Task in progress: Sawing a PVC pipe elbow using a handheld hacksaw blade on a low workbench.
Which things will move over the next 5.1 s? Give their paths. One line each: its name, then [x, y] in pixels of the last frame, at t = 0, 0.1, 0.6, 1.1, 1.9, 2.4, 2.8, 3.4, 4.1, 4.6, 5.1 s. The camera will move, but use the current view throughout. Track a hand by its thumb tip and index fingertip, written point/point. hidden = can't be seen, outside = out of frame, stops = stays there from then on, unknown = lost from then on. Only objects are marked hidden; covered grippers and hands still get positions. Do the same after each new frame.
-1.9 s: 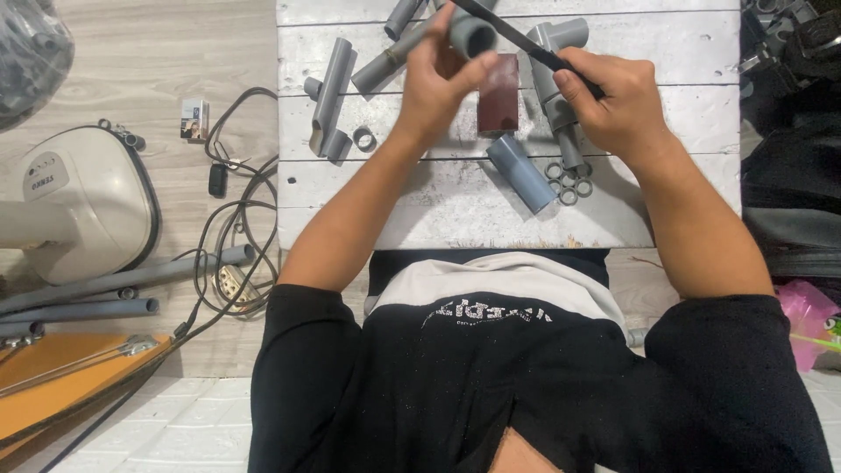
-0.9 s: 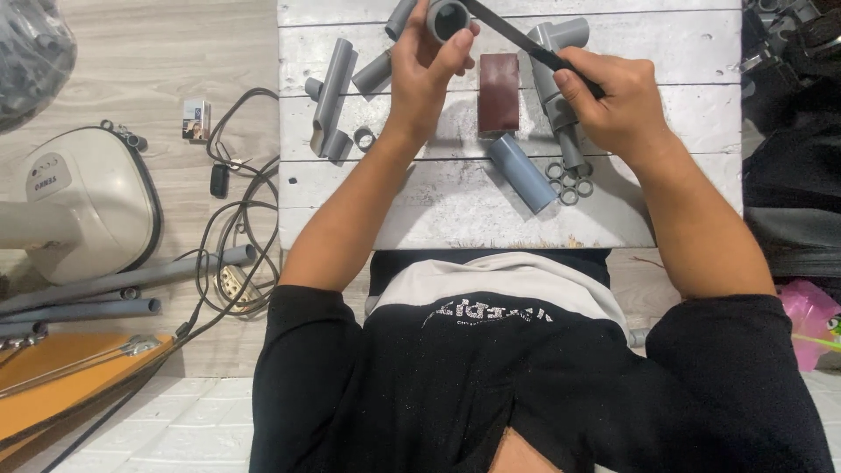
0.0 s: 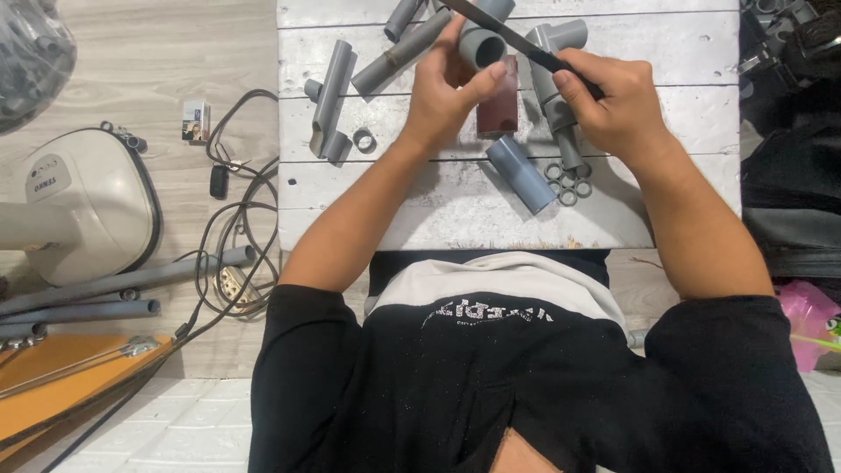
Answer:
grey PVC pipe elbow: [482, 33] [462, 23] [481, 32] [482, 33] [493, 39] [484, 36] [446, 16] [451, 18] [448, 15] [461, 25] [496, 42]
left hand: [497, 77]/[475, 14] [484, 55]/[471, 7] [501, 75]/[482, 11] [500, 75]/[483, 14] [511, 83]/[489, 20] [505, 79]/[483, 13] [466, 40]/[459, 7] [470, 46]/[460, 5] [466, 39]/[457, 1] [484, 53]/[475, 18] [514, 86]/[493, 16]

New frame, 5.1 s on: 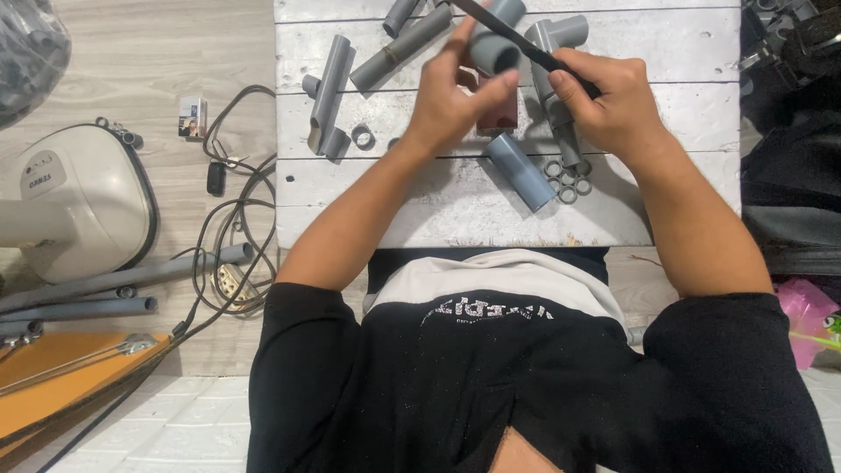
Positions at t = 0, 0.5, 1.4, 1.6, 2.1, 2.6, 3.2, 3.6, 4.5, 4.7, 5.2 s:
grey PVC pipe elbow: [495, 38] [496, 40] [484, 31] [483, 29] [474, 26] [451, 18] [466, 24] [418, 14] [409, 13] [407, 12] [509, 50]
left hand: [513, 83]/[492, 12] [516, 86]/[496, 15] [504, 75]/[477, 8] [500, 71]/[479, 5] [496, 61]/[481, 8] [471, 40]/[464, 5] [488, 55]/[477, 15] [440, 20]/outside [391, 1]/outside [428, 15]/outside [523, 97]/[509, 23]

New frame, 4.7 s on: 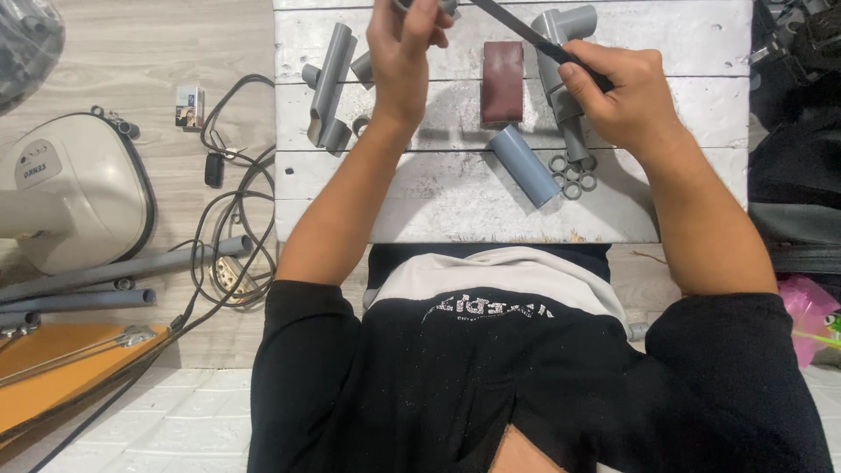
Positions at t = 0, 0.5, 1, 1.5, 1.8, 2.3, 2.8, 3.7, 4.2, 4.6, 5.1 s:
grey PVC pipe elbow: [410, 3] [513, 43] [480, 20] hidden hidden hidden hidden hidden hidden hidden [458, 9]
left hand: [431, 5]/outside [527, 91]/[515, 15] [500, 53]/[492, 9] outside outside outside outside outside outside outside [486, 35]/[470, 12]

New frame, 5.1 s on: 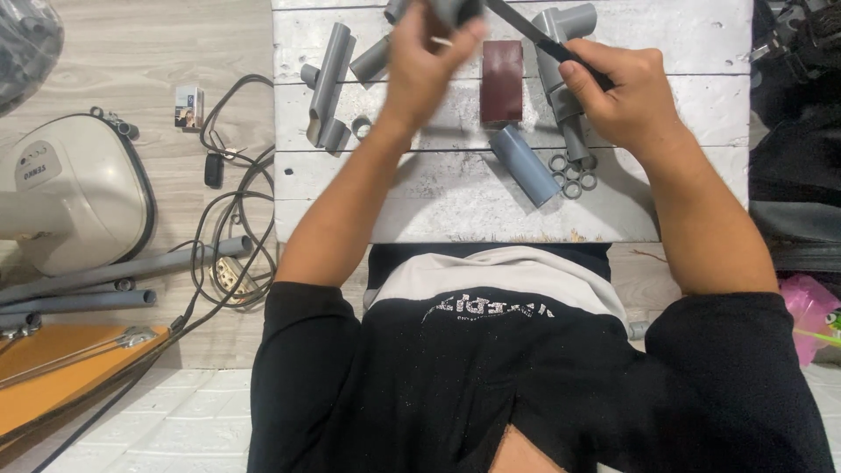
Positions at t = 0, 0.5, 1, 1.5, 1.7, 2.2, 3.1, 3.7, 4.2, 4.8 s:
grey PVC pipe elbow: [456, 8] [530, 64] [453, 9] [437, 8] [430, 7] [413, 6] [420, 6] [491, 27] [498, 30] [503, 35]
black-handled hacksaw blade: [537, 38] [515, 45] [536, 39] [528, 40] [531, 37] stops
left hand: [484, 33]/[468, 11] [538, 112]/[530, 33] [476, 32]/[471, 6] outside outside [432, 9]/outside [442, 8]/outside [513, 68]/[492, 3] [519, 72]/[491, 5] [521, 78]/[501, 6]

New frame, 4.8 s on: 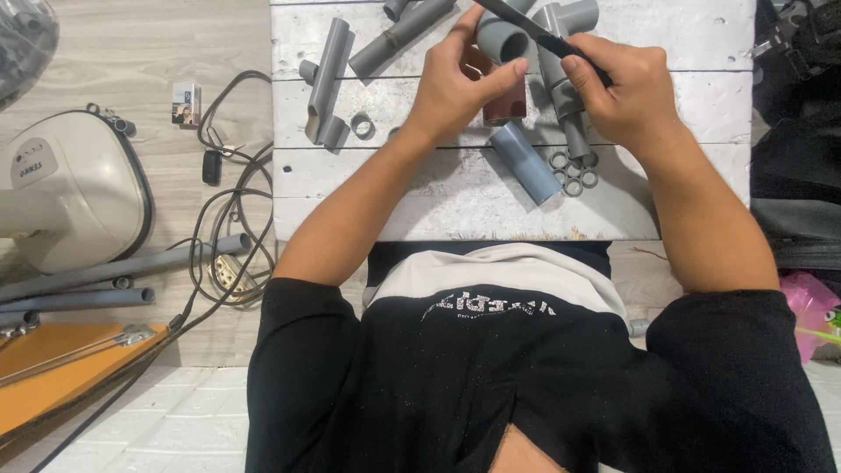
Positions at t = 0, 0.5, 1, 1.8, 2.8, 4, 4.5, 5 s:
grey PVC pipe elbow: [503, 30] [511, 36] [512, 37] [509, 37] [421, 4] [450, 7] [510, 35] hidden
left hand: [521, 74]/[501, 1] [528, 84]/[510, 10] [527, 84]/[509, 9] [527, 80]/[506, 7] [448, 11]/outside [476, 27]/outside [525, 79]/[512, 10] outside

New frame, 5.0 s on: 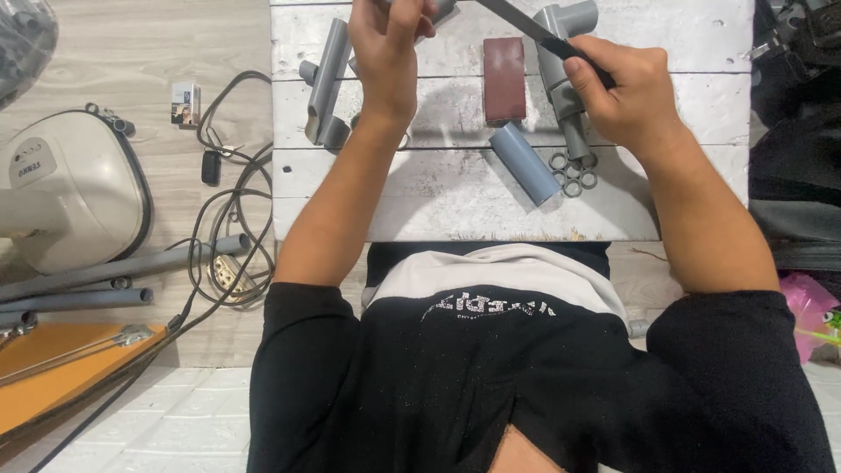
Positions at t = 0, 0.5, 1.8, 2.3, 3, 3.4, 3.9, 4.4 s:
grey PVC pipe elbow: hidden hidden hidden [428, 2] [483, 17] [502, 33] [523, 51] [418, 3]
left hand: outside [431, 11]/outside outside [453, 9]/outside [508, 53]/[492, 8] outside [536, 101]/[523, 20] [439, 6]/outside

